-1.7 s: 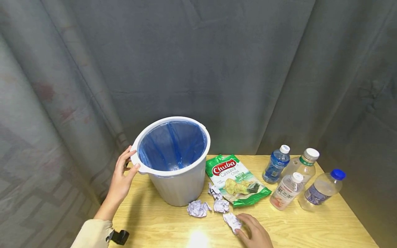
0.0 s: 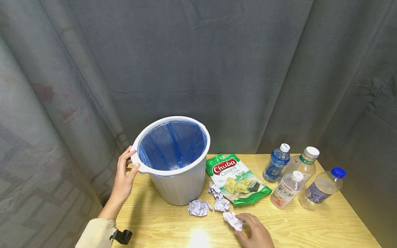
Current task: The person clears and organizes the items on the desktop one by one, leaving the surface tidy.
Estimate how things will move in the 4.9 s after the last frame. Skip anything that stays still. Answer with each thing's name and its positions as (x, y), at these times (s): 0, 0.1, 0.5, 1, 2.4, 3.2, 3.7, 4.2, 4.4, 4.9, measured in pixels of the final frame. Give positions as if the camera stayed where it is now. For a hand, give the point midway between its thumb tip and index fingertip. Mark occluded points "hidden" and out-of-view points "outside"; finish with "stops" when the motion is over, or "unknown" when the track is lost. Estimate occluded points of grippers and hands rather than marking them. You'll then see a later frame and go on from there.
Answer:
crumpled white paper: (233, 220) (233, 220) (231, 210) (229, 186) (196, 136) hidden hidden hidden hidden hidden
right hand: (238, 228) (238, 227) (236, 217) (233, 192) (199, 141) (213, 144) (224, 161) (226, 188) (225, 198) (223, 209)

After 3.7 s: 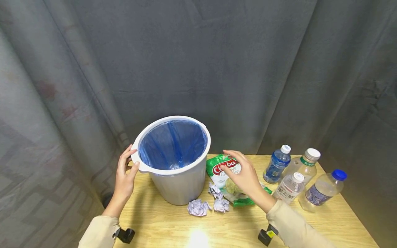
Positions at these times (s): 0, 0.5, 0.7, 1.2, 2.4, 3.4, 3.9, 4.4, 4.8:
crumpled white paper: (221, 205) (221, 205) (221, 205) (221, 205) (223, 205) (225, 190) (225, 172) (213, 153) (197, 145)
right hand: (224, 161) (225, 189) (225, 198) (222, 209) (224, 208) (228, 192) (230, 171) (215, 153) (197, 144)

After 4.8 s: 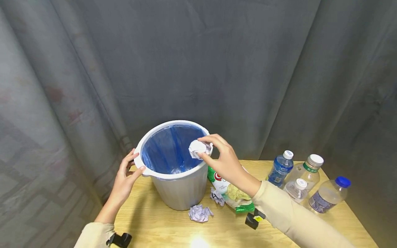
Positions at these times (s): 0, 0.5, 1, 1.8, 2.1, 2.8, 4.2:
crumpled white paper: (200, 149) (192, 142) (189, 142) hidden hidden hidden hidden
right hand: (199, 148) (192, 140) (189, 139) (202, 150) (211, 159) (212, 193) (202, 213)

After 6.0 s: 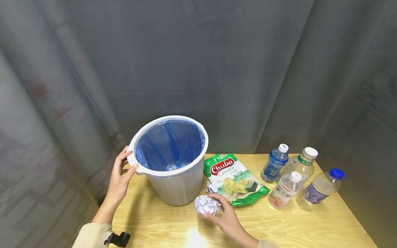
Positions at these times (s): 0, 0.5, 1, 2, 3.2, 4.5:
crumpled white paper: (207, 205) (208, 200) (205, 190) (179, 156) hidden hidden
right hand: (207, 207) (210, 202) (209, 191) (181, 156) (183, 143) (216, 172)

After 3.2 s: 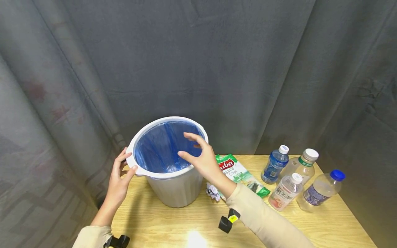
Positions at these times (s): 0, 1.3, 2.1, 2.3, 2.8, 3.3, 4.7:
crumpled white paper with black marks: (213, 192) (213, 192) (213, 192) (213, 192) (212, 189) (214, 185) (216, 164)
right hand: (183, 144) (216, 174) (215, 186) (214, 190) (213, 193) (215, 190) (225, 168)

